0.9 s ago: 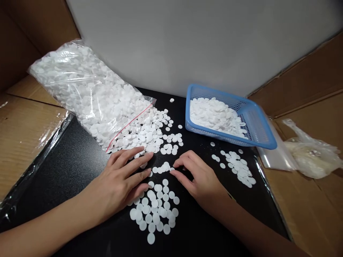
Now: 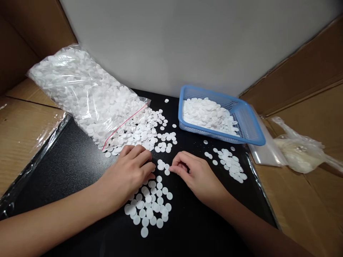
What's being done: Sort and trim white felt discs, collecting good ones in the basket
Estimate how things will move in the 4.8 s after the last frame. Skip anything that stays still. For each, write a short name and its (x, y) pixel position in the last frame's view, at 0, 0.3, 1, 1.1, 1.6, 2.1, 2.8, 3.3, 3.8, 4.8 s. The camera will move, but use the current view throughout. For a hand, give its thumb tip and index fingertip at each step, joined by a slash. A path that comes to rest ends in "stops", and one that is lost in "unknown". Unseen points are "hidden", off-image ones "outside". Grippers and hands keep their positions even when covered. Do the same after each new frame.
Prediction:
left hand: (153, 168)/(153, 171) (151, 165)/(153, 173) (150, 162)/(156, 165) (150, 160)/(157, 164) (141, 153)/(151, 154) (146, 172)/(153, 163) (141, 155)/(153, 155) (144, 164)/(153, 159) (152, 170)/(155, 170) (158, 184)/(159, 188)
right hand: (171, 165)/(175, 172) (170, 165)/(167, 166) (172, 165)/(170, 169) (172, 166)/(171, 171) (180, 159)/(175, 163) (165, 169)/(160, 168) (165, 163)/(163, 169) (167, 160)/(166, 164) (168, 160)/(169, 165) (170, 164)/(167, 169)

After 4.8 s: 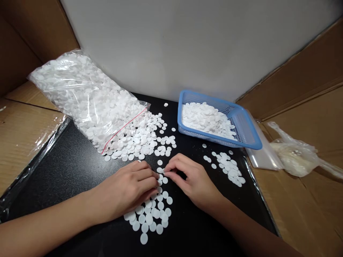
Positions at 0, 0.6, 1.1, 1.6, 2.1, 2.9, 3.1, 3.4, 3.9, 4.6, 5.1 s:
left hand: (158, 188)/(159, 192) (136, 167)/(141, 170) (140, 191)/(150, 191) (135, 176)/(142, 180) (144, 197)/(155, 194) (161, 192)/(156, 191) (161, 192)/(158, 193) (161, 193)/(157, 193) (162, 192)/(154, 203) (150, 203)/(140, 210) (139, 170)/(133, 169)
right hand: (170, 168)/(168, 173) (164, 174)/(158, 174) (161, 182)/(161, 188) (170, 172)/(160, 173) (159, 185)/(160, 186) (156, 193)/(158, 189) (157, 192)/(164, 185) (160, 188)/(163, 184) (156, 188)/(156, 187) (169, 163)/(167, 163) (160, 164)/(162, 167)

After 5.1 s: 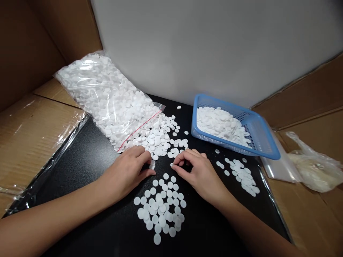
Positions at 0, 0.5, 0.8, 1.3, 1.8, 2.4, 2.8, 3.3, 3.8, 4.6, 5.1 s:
left hand: (153, 169)/(147, 167) (152, 171)/(149, 177) (150, 177)/(151, 181) (147, 176)/(152, 177) (149, 174)/(151, 184) (145, 162)/(148, 168) (150, 172)/(157, 175) (150, 186)/(159, 192) (150, 162)/(155, 162) (158, 169)/(158, 173) (145, 150)/(150, 153)
right hand: (173, 165)/(176, 167) (174, 165)/(176, 166) (175, 165)/(177, 167) (174, 170)/(173, 176) (181, 161)/(174, 164) (170, 170)/(163, 172) (174, 162)/(167, 164) (159, 160)/(156, 165) (169, 174)/(170, 180) (178, 167)/(179, 174) (178, 162)/(167, 163)

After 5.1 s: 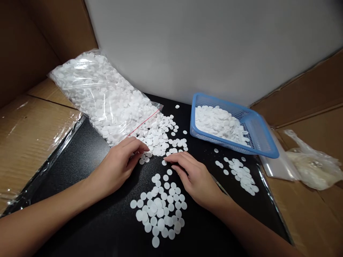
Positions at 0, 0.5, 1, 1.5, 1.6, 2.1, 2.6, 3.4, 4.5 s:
metal thread snips: (221, 188) (221, 188) (221, 188) (221, 188) (221, 188) hidden hidden hidden (275, 177)
left hand: (142, 152)/(148, 154) (144, 162)/(150, 165) (147, 164)/(154, 165) (148, 169)/(152, 166) (149, 167)/(149, 169) (151, 167)/(154, 172) (148, 158)/(149, 162) (151, 162)/(152, 164) (239, 176)/(244, 176)
right hand: (177, 163)/(165, 164) (170, 171)/(159, 172) (169, 170)/(161, 169) (167, 166)/(167, 171) (165, 168)/(167, 175) (167, 165)/(167, 167) (166, 165)/(160, 165) (178, 161)/(162, 162) (259, 174)/(246, 166)

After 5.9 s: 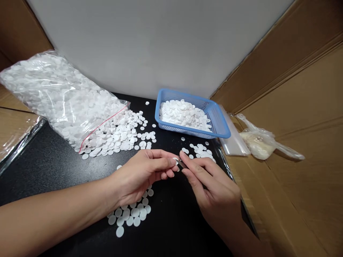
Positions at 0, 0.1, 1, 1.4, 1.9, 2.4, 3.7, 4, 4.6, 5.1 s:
metal thread snips: (183, 166) (183, 166) (183, 169) (183, 170) (183, 170) (183, 170) (192, 169) (192, 168) (197, 159) (191, 164)
white felt disc: (175, 161) (175, 161) (176, 167) (176, 168) (176, 169) (176, 168) (175, 169) (174, 167) (172, 160) hidden
left hand: (180, 161)/(180, 163) (181, 161)/(181, 164) (179, 166)/(181, 171) (180, 167)/(182, 172) (179, 169)/(184, 172) (179, 170)/(183, 172) (178, 173)/(183, 172) (179, 171)/(181, 169) (178, 158)/(177, 162) (127, 193)/(134, 197)
right hand: (189, 168)/(178, 152) (189, 168)/(178, 152) (188, 169)/(176, 158) (188, 170)/(176, 159) (188, 170)/(176, 159) (188, 171)/(176, 159) (193, 167)/(183, 157) (192, 168)/(183, 155) (193, 158)/(189, 149) (193, 155)/(187, 149)

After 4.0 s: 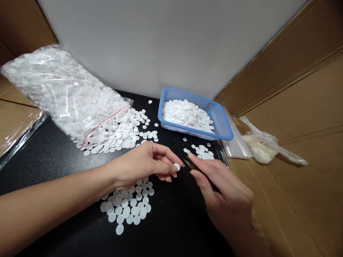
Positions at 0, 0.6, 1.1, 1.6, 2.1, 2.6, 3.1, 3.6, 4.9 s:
metal thread snips: (195, 168) (199, 160) (193, 164) (190, 170) stops
large bunch of white felt discs: (128, 203) (128, 203) (128, 203) (114, 208) (117, 199) (119, 173) (182, 106) hidden hidden
small bunch of white felt discs: hidden hidden hidden hidden hidden hidden hidden (124, 189) (193, 116)
white felt disc: (176, 167) (175, 160) hidden hidden hidden hidden hidden hidden hidden
left hand: (181, 170)/(184, 169) (181, 158)/(180, 161) (128, 190)/(135, 195) (111, 168)/(130, 162) (113, 167)/(131, 167) (97, 152)/(120, 155) (137, 207)/(156, 201) (116, 186)/(125, 176) (118, 182)/(126, 182)
right hand: (194, 168)/(186, 155) (195, 158)/(191, 149) (194, 155)/(189, 149) (105, 244)/(122, 179) (107, 190)/(113, 178) (113, 163)/(117, 166) (177, 92)/(180, 85) (139, 182)/(132, 170) (183, 111)/(180, 112)

